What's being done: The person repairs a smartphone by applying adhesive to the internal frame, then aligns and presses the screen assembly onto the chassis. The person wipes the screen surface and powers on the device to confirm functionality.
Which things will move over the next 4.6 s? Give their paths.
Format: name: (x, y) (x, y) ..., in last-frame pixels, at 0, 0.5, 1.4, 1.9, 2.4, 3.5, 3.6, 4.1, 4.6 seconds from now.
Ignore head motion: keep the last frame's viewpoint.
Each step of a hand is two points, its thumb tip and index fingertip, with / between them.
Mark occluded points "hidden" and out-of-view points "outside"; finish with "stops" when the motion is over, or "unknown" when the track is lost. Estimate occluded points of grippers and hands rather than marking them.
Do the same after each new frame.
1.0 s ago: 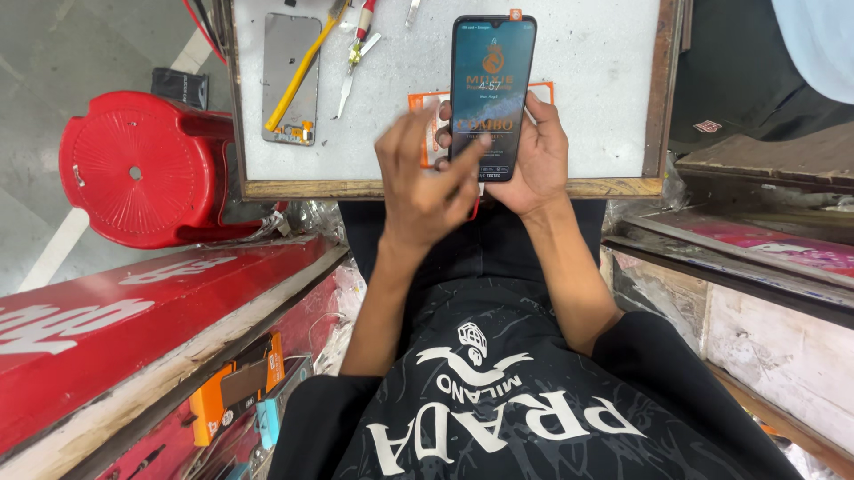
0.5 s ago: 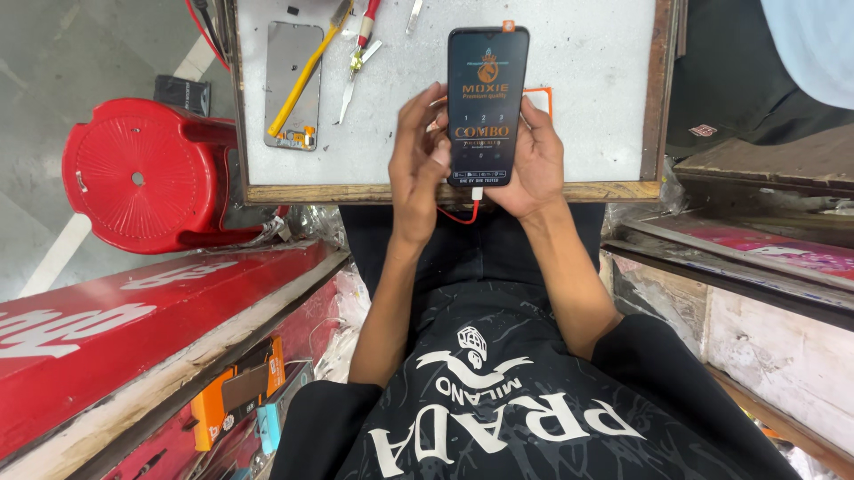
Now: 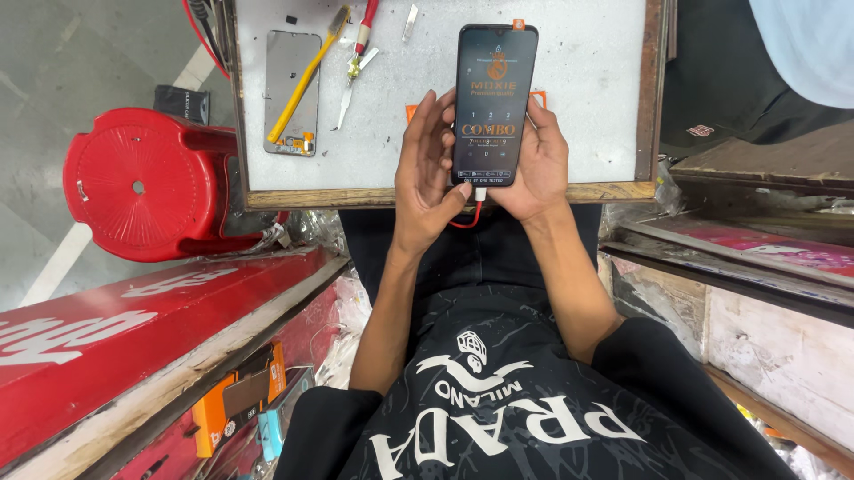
black smartphone with printed screen film: (491, 105) (491, 102) (489, 114) (491, 110) (481, 119) (479, 111) (480, 114) (470, 104) (483, 105)
left hand: (470, 187)/(430, 94) (473, 183)/(458, 120) (456, 189)/(446, 132) (458, 190)/(449, 130) (478, 140)/(477, 90) (468, 184)/(466, 157) (471, 182)/(465, 151) (510, 140)/(499, 82) (498, 128)/(475, 71)
right hand: (531, 97)/(469, 90) (533, 99)/(471, 89) (532, 102)/(477, 97) (533, 105)/(475, 101) (524, 113)/(476, 100) (522, 108)/(460, 95) (523, 110)/(461, 96) stops

